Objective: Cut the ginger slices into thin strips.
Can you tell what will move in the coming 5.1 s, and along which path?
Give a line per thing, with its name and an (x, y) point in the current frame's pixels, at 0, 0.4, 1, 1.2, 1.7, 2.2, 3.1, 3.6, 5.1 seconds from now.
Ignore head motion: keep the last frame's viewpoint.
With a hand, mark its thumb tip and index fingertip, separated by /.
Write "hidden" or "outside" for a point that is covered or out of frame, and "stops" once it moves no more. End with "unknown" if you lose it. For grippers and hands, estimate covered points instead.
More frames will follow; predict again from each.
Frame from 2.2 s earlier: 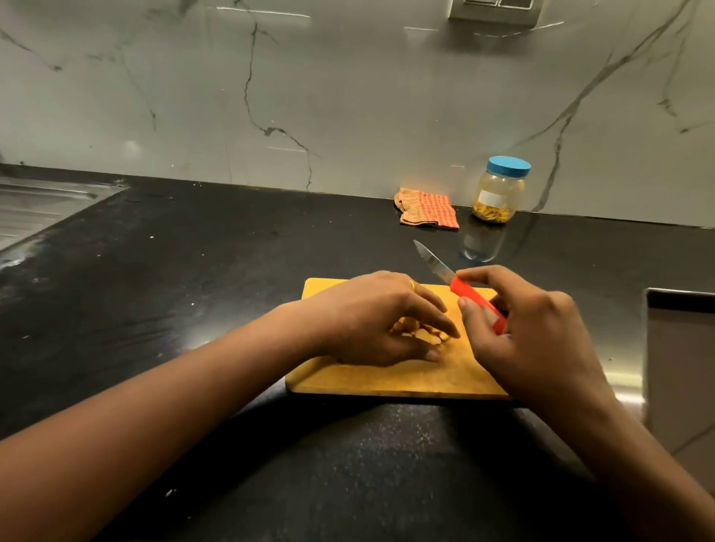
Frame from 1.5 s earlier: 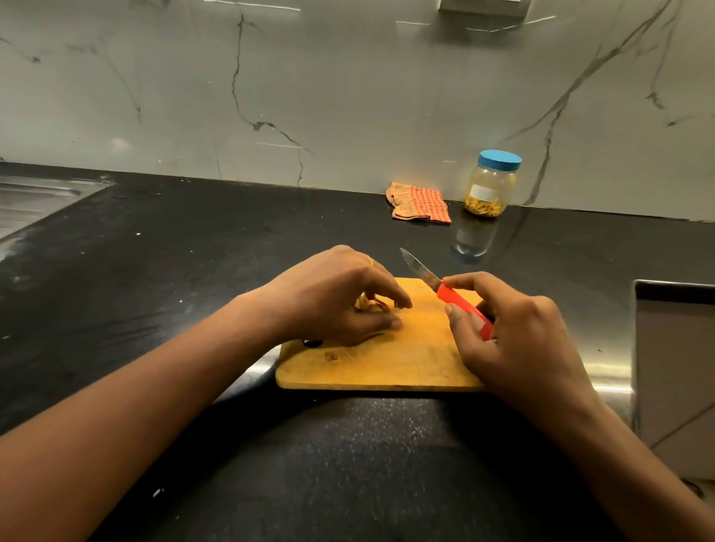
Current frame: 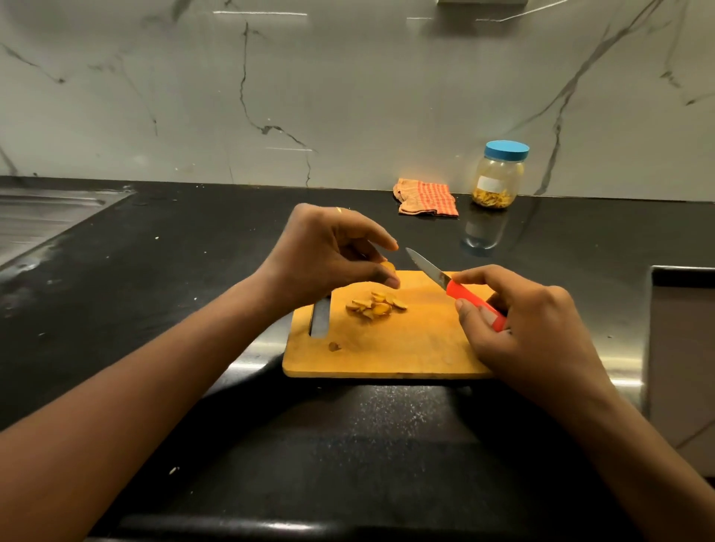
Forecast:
red-handled knife: (454, 288) (478, 289) (480, 304) (482, 318) (482, 325) (479, 328) (490, 327) (474, 329) (471, 329)
ginger slice: (388, 268) (409, 281) (436, 298) (437, 299) (440, 300) (441, 301) (437, 300) stops
left hand: (394, 274)/(392, 243) (455, 298)/(440, 285) (430, 297)/(435, 291) (431, 297)/(438, 291) (442, 295)/(439, 290) (439, 296)/(441, 292) (427, 299)/(436, 296) stops
right hand: (456, 303)/(452, 276) (478, 299)/(476, 271) (483, 328)/(474, 294) (487, 348)/(470, 318) (488, 356)/(467, 325) (481, 368)/(463, 334) (501, 362)/(474, 331) (484, 367)/(460, 333) (476, 367)/(456, 337)

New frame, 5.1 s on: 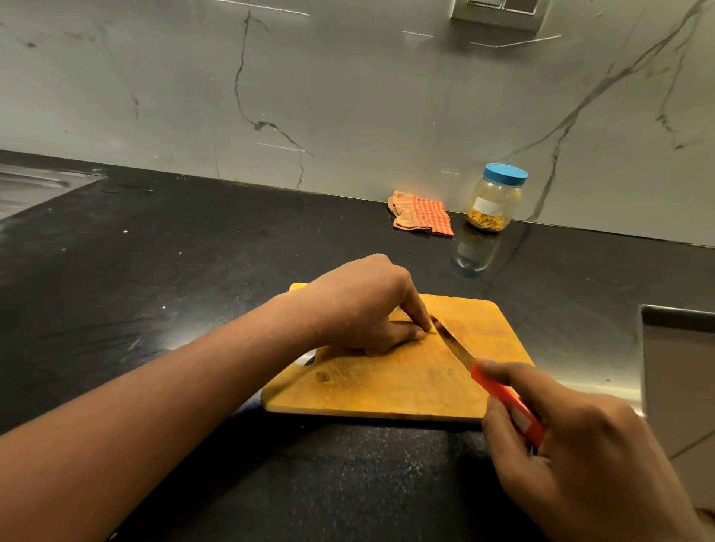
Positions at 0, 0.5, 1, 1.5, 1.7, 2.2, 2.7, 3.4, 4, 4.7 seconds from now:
red-handled knife: (479, 372) (474, 373) (466, 367) (491, 367) (481, 368) (472, 375) (489, 373) (491, 378) (503, 379) (503, 370)
ginger slice: hidden hidden hidden hidden hidden hidden (395, 330) (401, 333) (428, 328) (449, 329)
left hand: (424, 329)/(435, 321) (428, 328)/(431, 324) (425, 327)/(430, 323) (426, 325)/(430, 324) (425, 325)/(429, 323) (423, 327)/(432, 325) (401, 316)/(404, 314) (400, 333)/(411, 326) (426, 322)/(435, 320) (439, 328)/(454, 322)
right hand: (484, 418)/(461, 378) (482, 430)/(456, 390) (473, 416)/(451, 375) (504, 419)/(477, 380) (490, 417)/(465, 373) (473, 422)/(452, 375) (495, 423)/(476, 377) (498, 431)/(478, 381) (514, 421)/(495, 371) (518, 415)/(491, 375)

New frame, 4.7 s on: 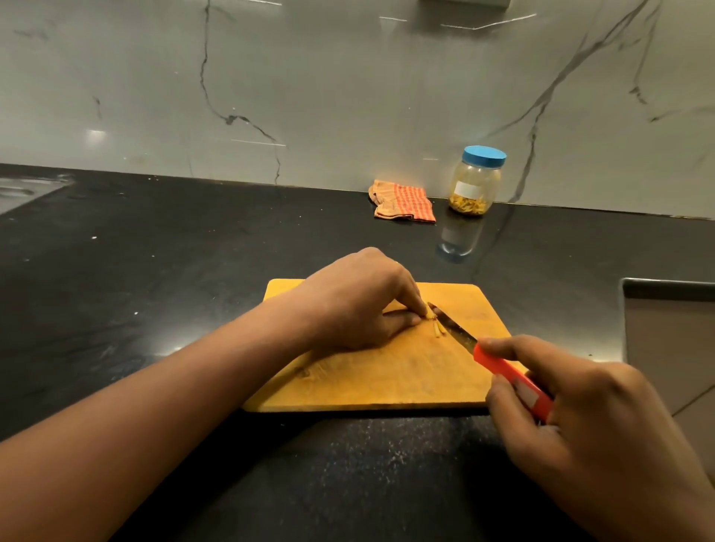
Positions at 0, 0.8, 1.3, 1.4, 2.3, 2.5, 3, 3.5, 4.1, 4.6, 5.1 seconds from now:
red-handled knife: (481, 353) (476, 353) (476, 360) (480, 357) (483, 339) (484, 344) (480, 367) (470, 351) (467, 355) (453, 368) (452, 365)
ginger slice: hidden hidden hidden hidden hidden hidden (382, 324) (384, 324) (397, 326) stops
left hand: (420, 315)/(436, 308) (417, 316)/(435, 311) (421, 314)/(435, 308) (424, 316)/(441, 311) (425, 321)/(444, 311) (443, 325)/(462, 313) (379, 324)/(381, 312) (383, 327)/(399, 318) (395, 323)/(403, 318) stops
right hand: (497, 397)/(471, 358) (488, 402)/(462, 377) (488, 400)/(466, 386) (493, 396)/(466, 371) (492, 385)/(471, 345) (488, 390)/(468, 347) (495, 422)/(469, 374) (478, 395)/(462, 352) (479, 394)/(462, 346) (459, 411)/(430, 372) (462, 406)/(432, 372)

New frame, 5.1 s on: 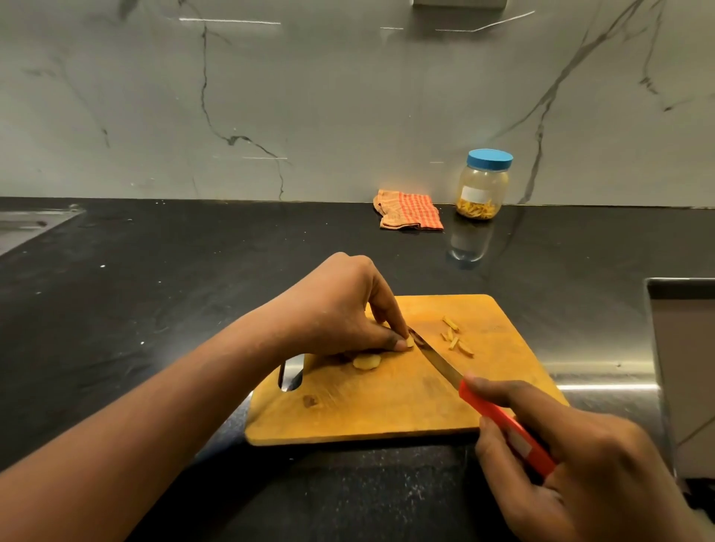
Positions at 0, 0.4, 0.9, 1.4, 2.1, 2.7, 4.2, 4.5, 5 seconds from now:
red-handled knife: (468, 390) (466, 390) (451, 382) (472, 381) (437, 374) (470, 384) (471, 390) (454, 393) (448, 392)
left hand: (408, 337)/(413, 331) (409, 338)/(416, 334) (406, 337)/(412, 329) (407, 337)/(412, 332) (406, 336)/(414, 329) (405, 337)/(409, 331) (402, 335)/(400, 330) (391, 323)/(415, 294) (390, 328)/(433, 280)
right hand: (482, 436)/(447, 398) (483, 438)/(442, 400) (465, 449)/(434, 401) (489, 440)/(452, 404) (442, 437)/(424, 391) (486, 455)/(449, 408) (488, 447)/(455, 403) (463, 451)/(429, 410) (457, 445)/(424, 400)

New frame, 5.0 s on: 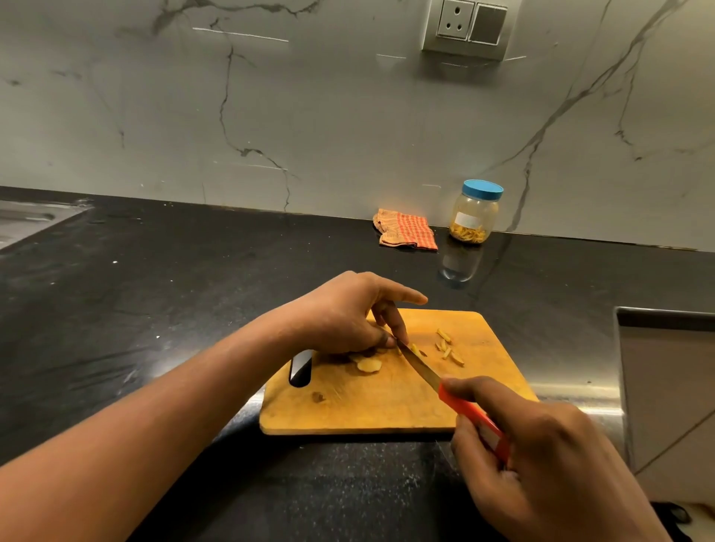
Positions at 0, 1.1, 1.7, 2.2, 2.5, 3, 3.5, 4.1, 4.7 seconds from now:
red-handled knife: (446, 391) (435, 384) (450, 396) (463, 391) (452, 386) (443, 406) (464, 384) (470, 385) (460, 393)
ginger slice: hidden hidden hidden hidden hidden (378, 343) (388, 347) (404, 344) (407, 348)
left hand: (390, 336)/(431, 295) (387, 337)/(430, 296) (393, 330)/(424, 295) (391, 334)/(414, 289) (393, 332)/(410, 286) (378, 322)/(400, 282) (390, 348)/(417, 310) (399, 339)/(413, 325) (405, 342)/(411, 339)
right hand: (453, 436)/(424, 398) (435, 412)/(414, 366) (443, 423)/(423, 387) (473, 418)/(449, 382) (460, 422)/(436, 390) (444, 462)/(420, 399) (469, 431)/(451, 394) (474, 430)/(460, 388) (453, 452)/(435, 398)

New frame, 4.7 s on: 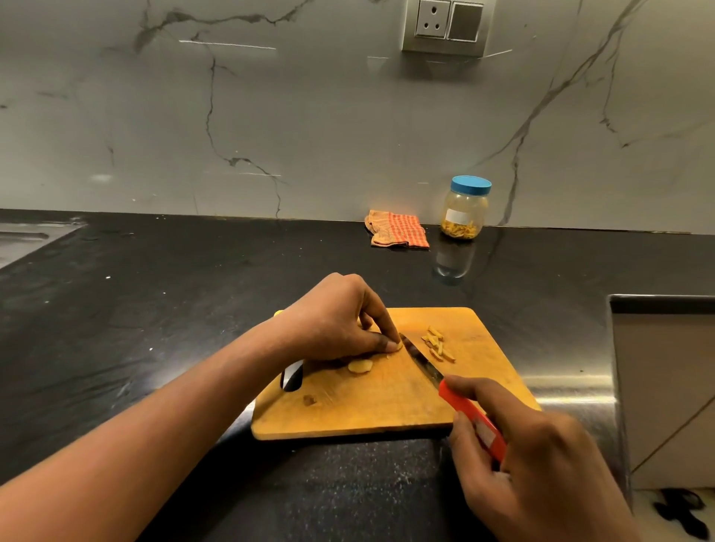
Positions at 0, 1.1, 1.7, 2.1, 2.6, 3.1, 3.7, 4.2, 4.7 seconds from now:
red-handled knife: (447, 389) (455, 384) (435, 385) (432, 383) (439, 389) (438, 386) (435, 388) (435, 392) (424, 381)
left hand: (396, 341)/(402, 338) (392, 341)/(394, 339) (392, 342)/(396, 340) (392, 340)/(396, 339) (392, 342)/(395, 340) (390, 344)/(396, 343) (391, 343)/(395, 340) (389, 344)/(396, 340) (385, 351)/(394, 346)
right hand: (441, 447)/(423, 395) (461, 442)/(439, 393) (439, 452)/(422, 398) (431, 444)/(417, 393) (451, 454)/(427, 403) (444, 456)/(428, 396) (445, 451)/(427, 396) (442, 454)/(421, 400) (425, 417)/(404, 374)

